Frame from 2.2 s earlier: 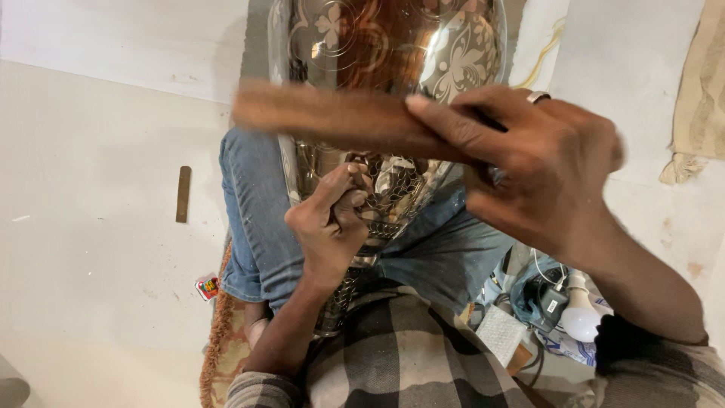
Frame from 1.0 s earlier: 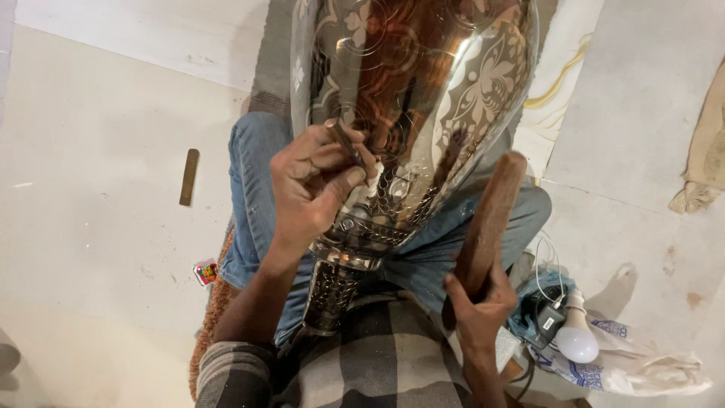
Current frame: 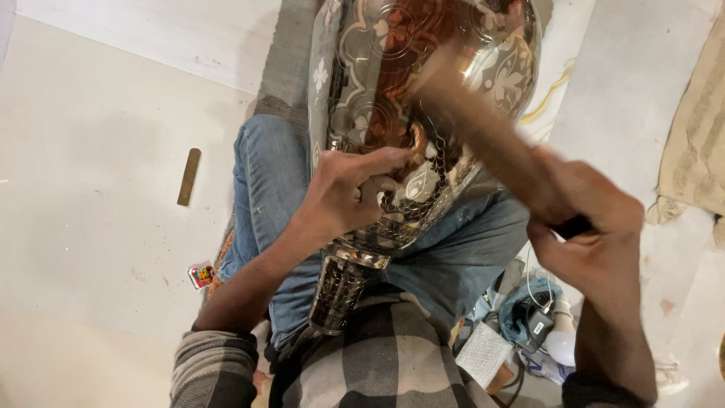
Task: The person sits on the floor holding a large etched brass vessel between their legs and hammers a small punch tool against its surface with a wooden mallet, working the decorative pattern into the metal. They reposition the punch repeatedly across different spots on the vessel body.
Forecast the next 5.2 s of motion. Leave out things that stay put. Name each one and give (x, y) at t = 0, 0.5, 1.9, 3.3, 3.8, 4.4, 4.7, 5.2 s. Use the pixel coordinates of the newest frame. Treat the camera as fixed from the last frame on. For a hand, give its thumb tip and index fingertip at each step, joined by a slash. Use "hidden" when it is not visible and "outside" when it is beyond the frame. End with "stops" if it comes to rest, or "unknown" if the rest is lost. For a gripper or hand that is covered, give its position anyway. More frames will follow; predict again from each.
wooden mallet stick: (515, 164) (521, 254) (491, 105) (527, 246) (471, 226) (528, 137) (493, 140) (457, 115)
small metal punch: (403, 165) (429, 195) (393, 161) (424, 195) (413, 171) (405, 167) (386, 167) (360, 178)
left hand: (379, 182)/(412, 159) (390, 194)/(436, 185) (374, 174)/(394, 139) (379, 195)/(430, 184) (368, 174)/(414, 160) (364, 175)/(410, 155) (363, 178)/(386, 149) (355, 186)/(358, 167)
right hand: (535, 210)/(550, 141) (483, 278)/(510, 255) (518, 180)/(488, 108) (495, 268)/(522, 229) (458, 265)/(485, 224) (519, 205)/(529, 138) (524, 182)/(480, 114) (478, 139)/(397, 74)

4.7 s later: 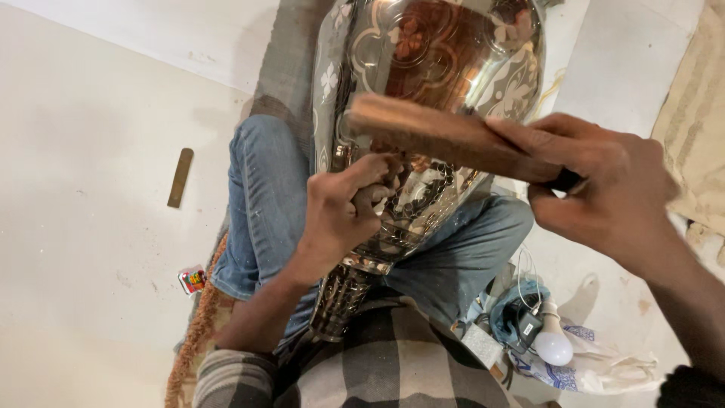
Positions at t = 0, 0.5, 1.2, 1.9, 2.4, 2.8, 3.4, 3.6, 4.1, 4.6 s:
wooden mallet stick: (498, 153) (468, 130) (493, 194) (483, 214) (531, 155) (464, 166) (478, 188) (485, 172) (431, 132) (460, 165)
small metal punch: (391, 176) (364, 186) (412, 187) (407, 194) (395, 184) (387, 173) (381, 197) (381, 194) (383, 186) (394, 190)
left hand: (367, 186)/(393, 159) (359, 194)/(363, 175) (375, 197)/(418, 174) (379, 199)/(422, 182) (364, 202)/(396, 166) (378, 189)/(385, 158) (369, 193)/(395, 181) (358, 197)/(381, 180) (369, 192)/(387, 171) (373, 200)/(401, 180)
right hand: (527, 193)/(486, 127) (487, 153)/(412, 88) (511, 233)/(528, 173) (507, 246)/(519, 209) (513, 216)/(518, 149) (454, 234)/(481, 175) (524, 219)/(516, 159) (515, 190)/(483, 136) (477, 178)/(465, 115) (498, 193)/(485, 137)

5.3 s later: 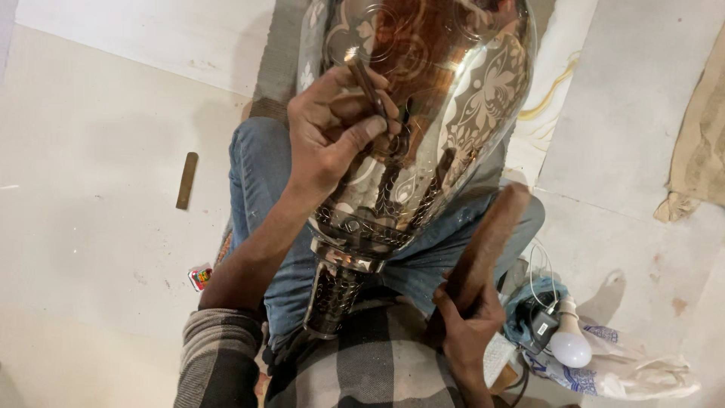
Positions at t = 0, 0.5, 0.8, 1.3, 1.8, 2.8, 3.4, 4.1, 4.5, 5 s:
wooden mallet stick: (480, 258) (473, 217) (492, 138) (593, 68) (535, 162) (545, 117) (503, 89) (519, 81) (508, 131) (488, 220)
small metal punch: (372, 93) (408, 89) (407, 99) (416, 94) (446, 112) (416, 109) (402, 110) (432, 105) (436, 125) (447, 160)
left hand: (385, 119)/(390, 95) (403, 106)/(414, 70) (395, 108)/(408, 71) (402, 102)/(422, 76) (400, 121)/(441, 109) (395, 136)/(424, 92) (386, 122)/(403, 94) (409, 118)/(432, 99) (404, 131)/(448, 111) (403, 149)/(452, 157)
right hand: (441, 290)/(460, 265) (447, 253)/(473, 214) (492, 196)/(521, 137) (579, 120)/(576, 20) (533, 218)/(567, 164) (579, 156)/(545, 88) (538, 135)/(492, 44) (557, 132)/(551, 47) (539, 188)/(538, 110) (471, 255)/(498, 215)

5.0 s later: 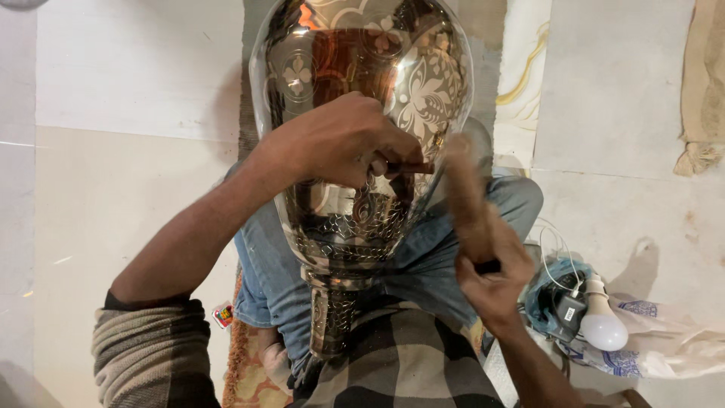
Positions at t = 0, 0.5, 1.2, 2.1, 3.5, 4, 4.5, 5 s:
wooden mallet stick: (471, 215) (510, 151) (450, 98) (402, 98) (490, 142) (473, 214) (541, 200) (458, 114)
small metal punch: (410, 168) (392, 143) (349, 144) (360, 135) (400, 145) (418, 172) (409, 165) (373, 141)
left hand: (367, 166)/(413, 164) (362, 158)/(398, 130) (332, 156)/(338, 129) (349, 142)/(353, 115) (361, 161)/(399, 137) (383, 170)/(414, 169) (370, 171)/(419, 156) (358, 175)/(367, 128)
right hand: (463, 253)/(479, 209) (504, 201)/(528, 139) (479, 120)/(397, 67) (445, 157)/(429, 93) (488, 190)/(513, 129) (468, 256)/(485, 210) (490, 233)/(508, 213) (507, 159)/(474, 92)

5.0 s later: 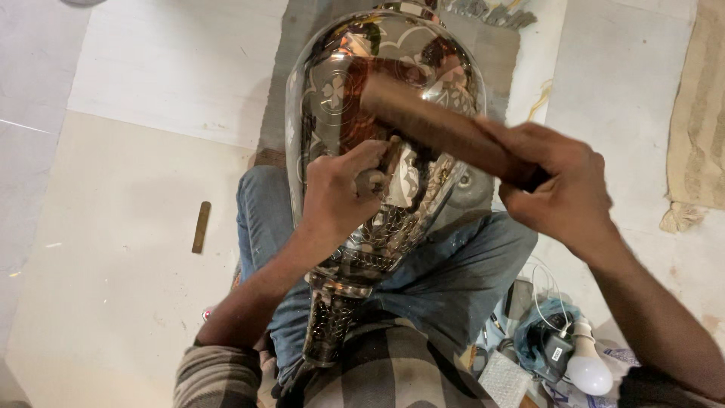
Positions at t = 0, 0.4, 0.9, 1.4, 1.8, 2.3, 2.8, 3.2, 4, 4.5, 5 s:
wooden mallet stick: (470, 142) (485, 125) (473, 239) (502, 165) (497, 179) (511, 208) (498, 257) (488, 263) (509, 138) (516, 195) (481, 210)
small metal punch: (391, 156) (356, 146) (410, 153) (414, 156) (424, 164) (430, 178) (429, 199) (429, 200) (395, 163) (403, 172) (420, 182)
left hand: (373, 186)/(388, 144) (360, 166)/(361, 134) (378, 172)/(409, 143) (381, 170)/(408, 152) (384, 177)/(423, 153) (392, 179)/(435, 166) (396, 187)/(422, 196) (401, 188)/(428, 196) (364, 183)/(394, 152) (376, 179)/(405, 155) (382, 184)/(429, 173)
right hand: (510, 187)/(486, 124) (520, 156)/(481, 108) (448, 270)/(468, 235) (512, 216)/(526, 150) (508, 220)/(520, 183) (484, 257)/(505, 209) (454, 287)/(476, 260) (459, 286)/(482, 269) (503, 206)/(501, 143) (466, 218)/(482, 181) (476, 249)/(490, 232)

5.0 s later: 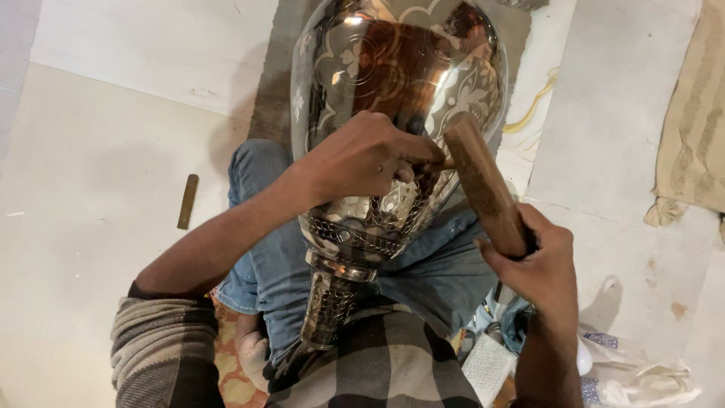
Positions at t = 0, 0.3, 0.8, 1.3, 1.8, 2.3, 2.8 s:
wooden mallet stick: (489, 198) (569, 215) (488, 256) (467, 262) (519, 235) (542, 140) (462, 130)
small metal punch: (433, 167) (438, 177) (436, 205) (437, 210) (431, 187) (405, 158) (371, 156)
left hand: (391, 166)/(444, 158) (404, 169)/(450, 167) (416, 189)/(435, 203) (413, 186)/(445, 204) (386, 171)/(443, 176) (365, 167)/(404, 143) (359, 167)/(370, 140)
right hand: (481, 238)/(497, 221) (475, 241)/(484, 227) (444, 264)/(453, 263) (445, 271)/(454, 271) (473, 248)/(489, 246) (494, 204)/(499, 185) (493, 165)/(487, 138)

